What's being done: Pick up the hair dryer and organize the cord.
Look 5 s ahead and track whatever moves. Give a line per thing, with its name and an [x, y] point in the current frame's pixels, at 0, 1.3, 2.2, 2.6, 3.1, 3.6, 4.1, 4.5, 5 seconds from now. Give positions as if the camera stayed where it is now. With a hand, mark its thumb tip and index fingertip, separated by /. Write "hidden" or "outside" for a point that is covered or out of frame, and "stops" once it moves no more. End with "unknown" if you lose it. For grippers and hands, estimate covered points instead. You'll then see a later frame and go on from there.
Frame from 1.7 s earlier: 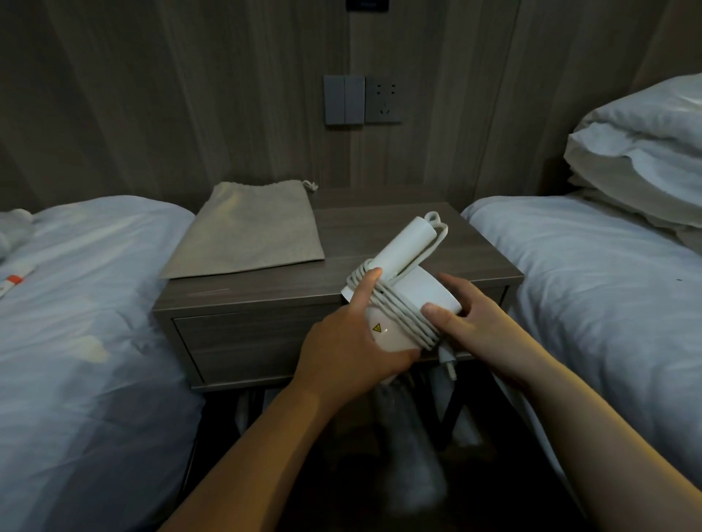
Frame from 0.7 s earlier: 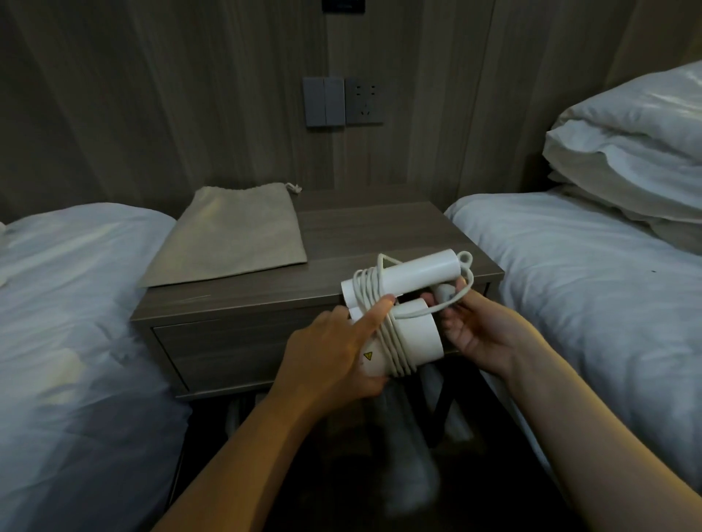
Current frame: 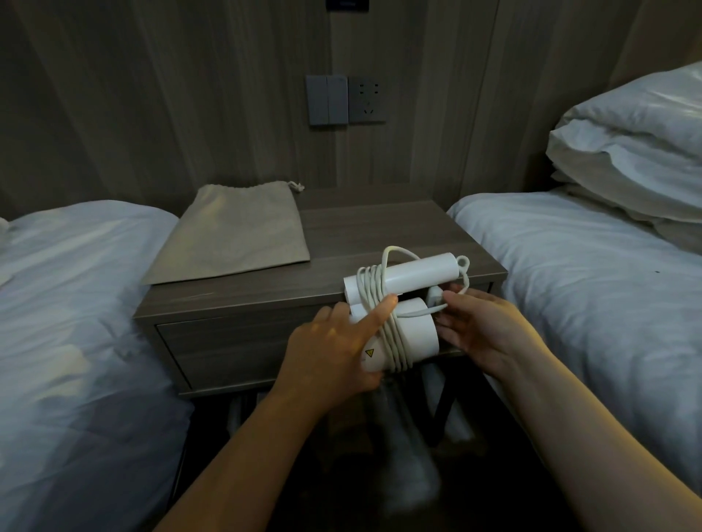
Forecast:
white hair dryer with cord: [397, 313] [419, 322] [405, 311] [400, 310] [401, 314] [393, 302] [379, 288] [395, 290] [389, 223]
left hand: [384, 371]/[389, 289] [393, 393]/[404, 313] [389, 377]/[395, 300] [392, 366]/[398, 294] [397, 363]/[400, 290] [406, 356]/[383, 265] [392, 341]/[367, 253] [405, 345]/[385, 255] [398, 282]/[383, 178]
right hand: [436, 297]/[439, 290] [453, 312]/[443, 296] [433, 294]/[478, 266] [438, 288]/[451, 274] [434, 280]/[455, 279] [425, 300]/[411, 303] [396, 330]/[424, 292] [414, 344]/[393, 286] [401, 241]/[395, 219]

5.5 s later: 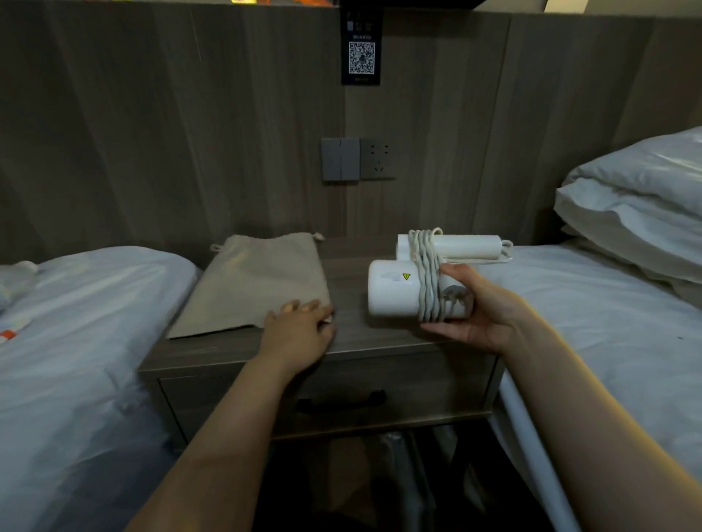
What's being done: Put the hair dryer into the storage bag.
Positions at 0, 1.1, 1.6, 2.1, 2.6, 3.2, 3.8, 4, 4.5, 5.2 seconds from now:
white hair dryer with cord: [426, 280] [454, 294] [421, 333] [420, 316] [412, 318] [375, 311] [371, 313] [368, 310] [349, 299] [346, 295]
beige drawstring storage bag: [260, 282] [284, 294] [276, 298] [275, 301] [283, 299] [268, 304] [258, 298] [256, 295] [247, 287] [238, 286]
left hand: [336, 321]/[336, 304] [358, 320]/[330, 323] [348, 274]/[347, 284] [357, 287]/[360, 290] [393, 285]/[394, 286] [339, 337]/[325, 343] [323, 317]/[320, 326] [325, 318]/[320, 327] [297, 298]/[302, 309] [315, 308]/[311, 299]
right hand: [432, 271]/[427, 274] [472, 278]/[449, 283] [470, 324]/[418, 325] [432, 297]/[421, 305] [408, 299]/[402, 312] [371, 276]/[378, 297] [361, 279]/[376, 307] [352, 277]/[372, 304] [334, 272]/[352, 295] [327, 272]/[348, 300]

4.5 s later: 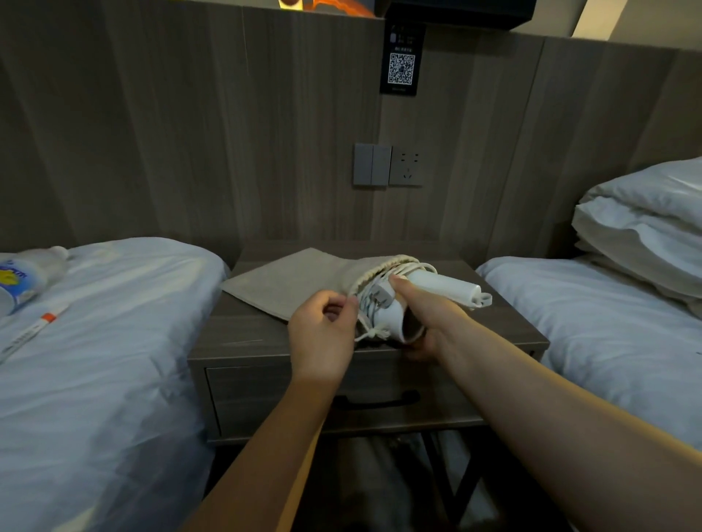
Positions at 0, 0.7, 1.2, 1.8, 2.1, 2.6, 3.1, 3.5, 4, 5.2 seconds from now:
white hair dryer with cord: [393, 299] [388, 296] [398, 301] [397, 306] [393, 310] [389, 311] [381, 311] [391, 317] [400, 323] [383, 306]
beige drawstring storage bag: [310, 282] [304, 281] [308, 279] [324, 275] [340, 274] [348, 270] [346, 264] [375, 273] [382, 275] [395, 276]
left hand: [352, 295]/[355, 306] [368, 306]/[365, 297] [381, 304]/[369, 274] [377, 315]/[369, 272] [365, 317]/[363, 277] [360, 312]/[358, 272] [358, 312]/[355, 277] [359, 309]/[363, 274] [415, 395]/[393, 279] [409, 320]/[348, 246]
right hand: [383, 273]/[393, 296] [374, 273]/[386, 301] [457, 250]/[457, 282] [431, 288]/[423, 281] [428, 291]/[424, 279] [411, 281]/[411, 262] [389, 267]/[388, 272] [433, 305]/[429, 284] [442, 313]/[445, 308] [440, 306]/[441, 315]

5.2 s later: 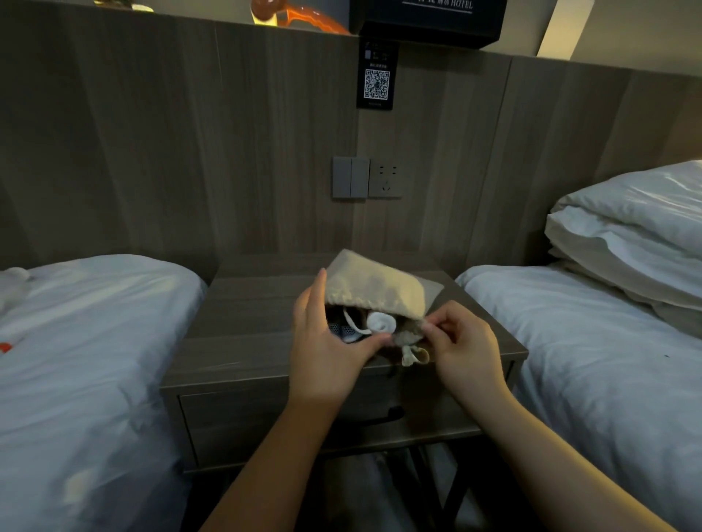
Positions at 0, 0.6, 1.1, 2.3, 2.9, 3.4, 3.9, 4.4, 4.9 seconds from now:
white hair dryer with cord: [364, 324] [371, 319] [361, 319] [390, 228] hidden hidden hidden hidden hidden
beige drawstring storage bag: [375, 293] [364, 289] [351, 293] [377, 246] [397, 222] [407, 226] [426, 235] [431, 248] [426, 256]
left hand: [390, 338]/[326, 264] [346, 312]/[327, 288] [301, 326]/[309, 327] [332, 188]/[336, 195] [339, 129]/[343, 131] [291, 104]/[298, 112] [465, 132]/[459, 118] [455, 140]/[453, 153] [453, 166]/[444, 174]
right hand: [421, 321]/[422, 331] [383, 370]/[387, 287] [379, 335]/[405, 325] [450, 193]/[445, 207] [467, 112]/[474, 148] [513, 120]/[515, 125] [478, 41]/[480, 65] [560, 69]/[573, 44] [472, 159]/[447, 112]

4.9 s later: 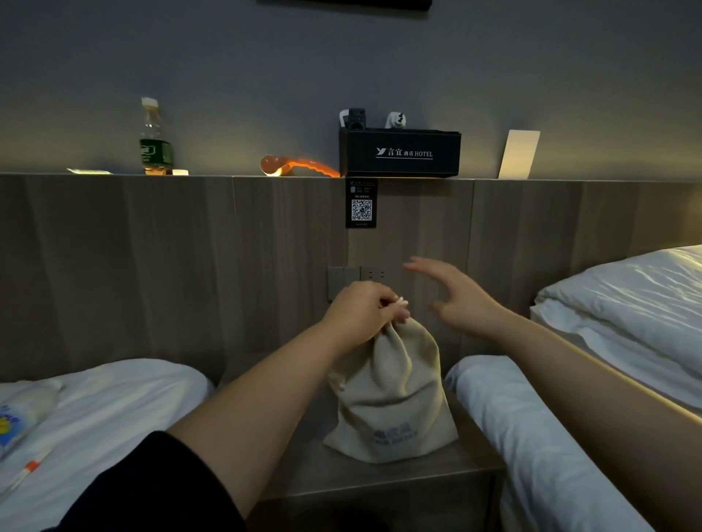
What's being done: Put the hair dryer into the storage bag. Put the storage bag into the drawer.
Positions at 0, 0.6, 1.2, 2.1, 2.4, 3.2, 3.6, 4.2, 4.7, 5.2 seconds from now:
beige drawstring storage bag: [391, 386] [387, 388] [397, 375] [410, 389] [412, 406] [410, 426] [425, 437] [462, 471] [462, 482] outside
wooden nightstand drawer with black handle: [356, 510] [356, 510] [356, 510] [356, 510] [356, 510] [356, 510] [356, 510] outside outside outside
left hand: [408, 309]/[403, 313] [341, 330]/[336, 341] [300, 284]/[309, 298] [392, 311]/[397, 329] [394, 341]/[381, 354] [391, 387]/[390, 394] [406, 400]/[407, 389] outside outside [317, 487]/outside
right hand: [424, 301]/[402, 265] [402, 306]/[410, 320] [449, 279]/[457, 290] [429, 291]/[422, 306] [430, 349]/[432, 367] [415, 430]/[404, 373] [445, 412]/[434, 393] [501, 449]/[500, 453] [508, 465]/[509, 462] [468, 520]/outside

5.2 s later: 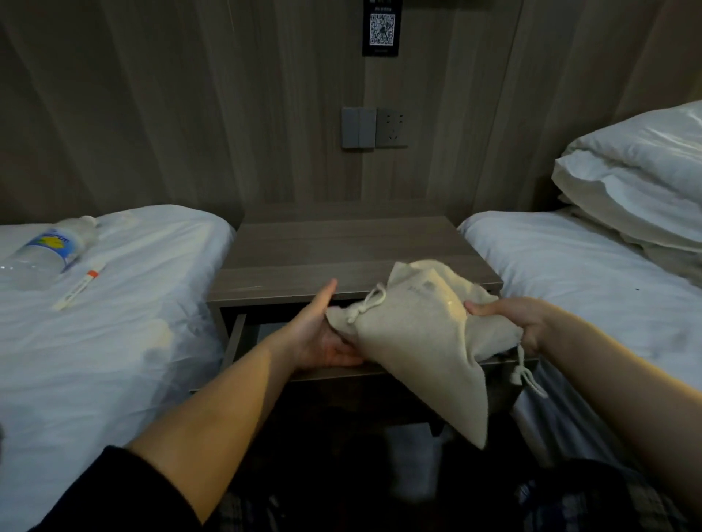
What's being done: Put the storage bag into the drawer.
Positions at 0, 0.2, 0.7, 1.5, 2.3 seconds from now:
beige drawstring storage bag: [426, 335] [421, 340] [386, 336] [367, 342] [379, 327]
wooden nightstand drawer with black handle: [356, 393] [356, 393] [356, 393] [356, 393] [369, 385]
left hand: [336, 283]/[371, 317] [364, 302]/[375, 327] [357, 300]/[368, 318] [364, 329]/[320, 312] [385, 373]/[380, 352]
right hand: [463, 308]/[460, 318] [464, 322]/[467, 331] [408, 320]/[411, 327] [407, 374]/[405, 341] [418, 375]/[423, 359]

